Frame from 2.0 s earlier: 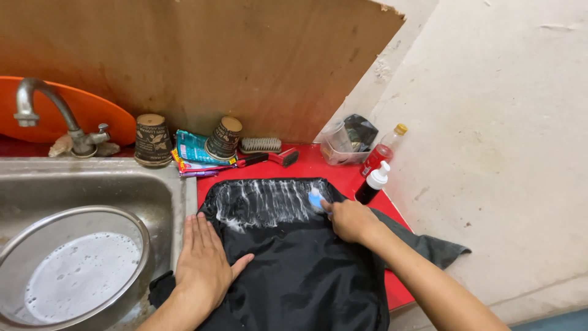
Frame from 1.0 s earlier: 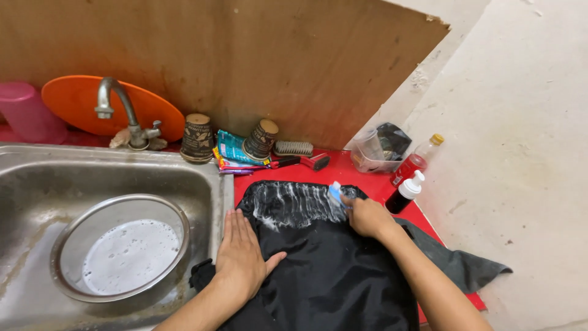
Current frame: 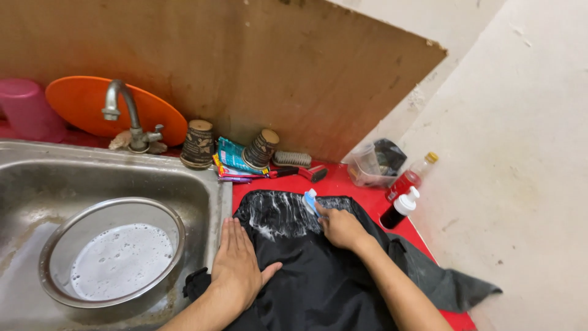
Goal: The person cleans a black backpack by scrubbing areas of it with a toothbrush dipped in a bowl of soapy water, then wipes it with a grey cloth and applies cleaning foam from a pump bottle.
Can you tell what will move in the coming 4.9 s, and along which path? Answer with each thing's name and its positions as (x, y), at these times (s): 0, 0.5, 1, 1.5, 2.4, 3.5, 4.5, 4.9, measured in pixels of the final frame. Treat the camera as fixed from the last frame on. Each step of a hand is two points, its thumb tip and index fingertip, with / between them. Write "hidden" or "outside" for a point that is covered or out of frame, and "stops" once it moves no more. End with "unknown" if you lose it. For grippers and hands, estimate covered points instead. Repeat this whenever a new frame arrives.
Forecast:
blue long-handled brush: (317, 211) (248, 207) (168, 259) (146, 259) stops
grey cloth: (445, 284) (445, 284) (445, 284) (429, 275) (274, 205) (314, 191) (321, 208) (348, 196)
right hand: (322, 220)/(315, 203) (250, 224)/(237, 203) (167, 250)/(152, 235) (431, 294)/(436, 282) (246, 224)/(242, 213) (308, 202)/(309, 196) (312, 221)/(315, 213) (344, 202)/(344, 196)

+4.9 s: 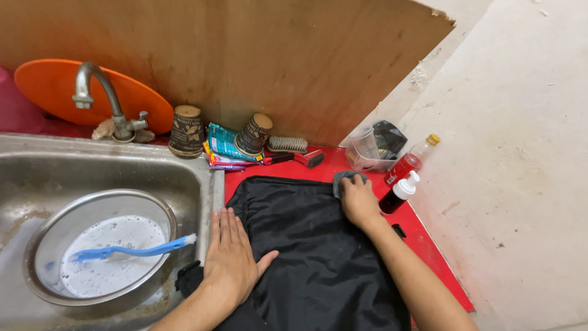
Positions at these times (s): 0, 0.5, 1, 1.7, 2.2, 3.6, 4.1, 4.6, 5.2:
grey cloth: (347, 184) (314, 203) (345, 201) (315, 190) (265, 237) (424, 262) (442, 267) stops
black pump bottle with white top: (399, 193) (399, 193) (399, 193) (399, 193) (399, 193) (399, 193) (401, 196) (410, 227) (398, 219)
black backpack: (308, 259) (308, 259) (308, 259) (308, 259) (308, 259) (308, 259) (308, 259) (308, 259) (322, 264)
left hand: (275, 255)/(238, 217) (277, 254)/(239, 216) (276, 255)/(238, 217) (277, 253)/(238, 216) (261, 258)/(241, 219) (273, 256)/(237, 218) (280, 253)/(256, 208) (269, 232)/(246, 200) (256, 210)/(262, 180)
right hand: (343, 189)/(343, 184) (348, 183)/(344, 177) (340, 208)/(334, 190) (312, 193)/(304, 182) (265, 244)/(258, 230) (417, 237)/(429, 223) (386, 196)/(411, 187) (396, 220)/(411, 215) (390, 210)/(398, 210)

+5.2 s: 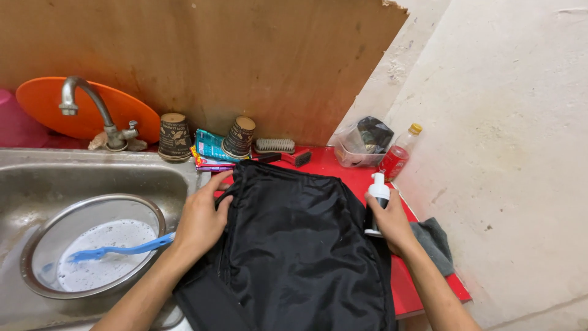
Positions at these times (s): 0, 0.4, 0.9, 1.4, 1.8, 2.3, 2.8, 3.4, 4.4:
blue long-handled brush: (127, 250) (127, 250) (127, 250) (127, 250) (127, 250) (127, 250) (127, 250) (127, 250) (126, 224)
black pump bottle with white top: (377, 204) (376, 179) (298, 226) (326, 231) (357, 232) (420, 229) (439, 206) (379, 202) (379, 202)
left hand: (229, 199)/(234, 170) (225, 190)/(220, 159) (238, 222)/(238, 206) (223, 212)/(227, 187) (225, 215)/(229, 188) (226, 215)/(229, 187) (227, 215)/(230, 189) (234, 212)/(231, 188) (251, 221)/(247, 188)
right hand: (366, 194)/(377, 196) (366, 171)/(378, 166) (281, 236)/(274, 190) (312, 240)/(309, 203) (339, 239)/(343, 200) (403, 221)/(439, 179) (418, 192)/(453, 179) (397, 178)/(435, 176) (127, 221)/(125, 223)

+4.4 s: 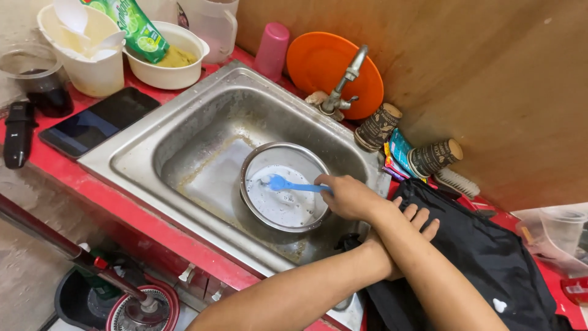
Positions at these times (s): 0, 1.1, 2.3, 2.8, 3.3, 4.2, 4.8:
blue long-handled brush: (311, 188) (510, 228) (419, 293) (416, 291) (429, 299) (446, 301) outside
left hand: (422, 257)/(433, 222) (435, 280)/(426, 222) (395, 312)/(399, 221) (388, 306)/(395, 217) (390, 304)/(395, 220) (386, 301)/(399, 215) outside
right hand: (323, 191)/(315, 188) (538, 254)/(533, 234) (445, 325)/(441, 310) (437, 329)/(433, 312) outside/(442, 324) outside outside

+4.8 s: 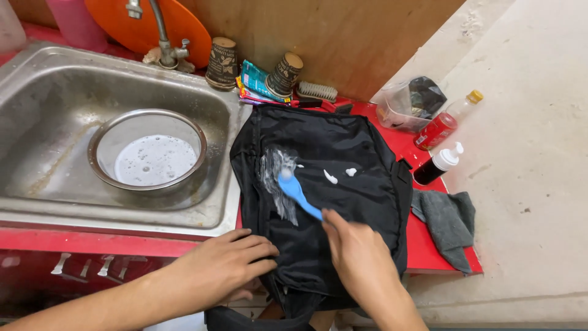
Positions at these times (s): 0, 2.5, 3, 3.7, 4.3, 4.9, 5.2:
blue long-handled brush: (309, 208) (212, 122) (385, 203) (348, 195) (386, 198) (406, 208) (411, 229)
left hand: (249, 298)/(271, 267) (316, 264)/(306, 268) (324, 277)/(345, 280) (314, 278)/(336, 287) (313, 277)/(333, 287) stops
right hand: (326, 229)/(324, 218) (222, 123)/(225, 121) (407, 223)/(404, 210) (358, 218)/(357, 202) (392, 220)/(395, 208) (415, 227)/(420, 216) (426, 253)/(426, 246)

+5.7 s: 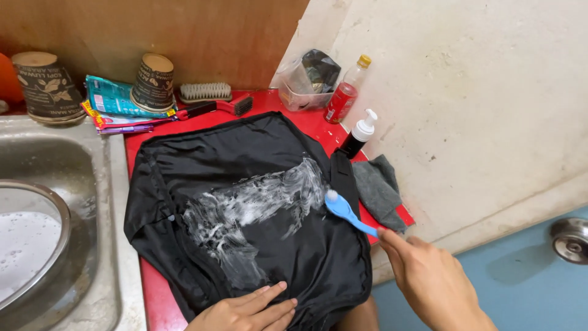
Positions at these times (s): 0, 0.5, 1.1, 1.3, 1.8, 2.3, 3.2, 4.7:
blue long-handled brush: (364, 227) (368, 238) (339, 214) (277, 249) (311, 216) (296, 234) (279, 244) (274, 252)
left hand: (274, 315)/(293, 310) (269, 319)/(294, 311) (271, 325)/(293, 313) (271, 325)/(292, 313) (263, 327)/(292, 313) (266, 330)/(293, 314) (271, 323)/(290, 313) (203, 198)/(205, 179)
right hand: (383, 251)/(380, 238) (388, 262)/(384, 246) (357, 231)/(357, 222) (302, 267)/(295, 254) (326, 236)/(323, 223) (317, 249)/(313, 239) (304, 259)/(303, 254) (301, 267)/(296, 257)

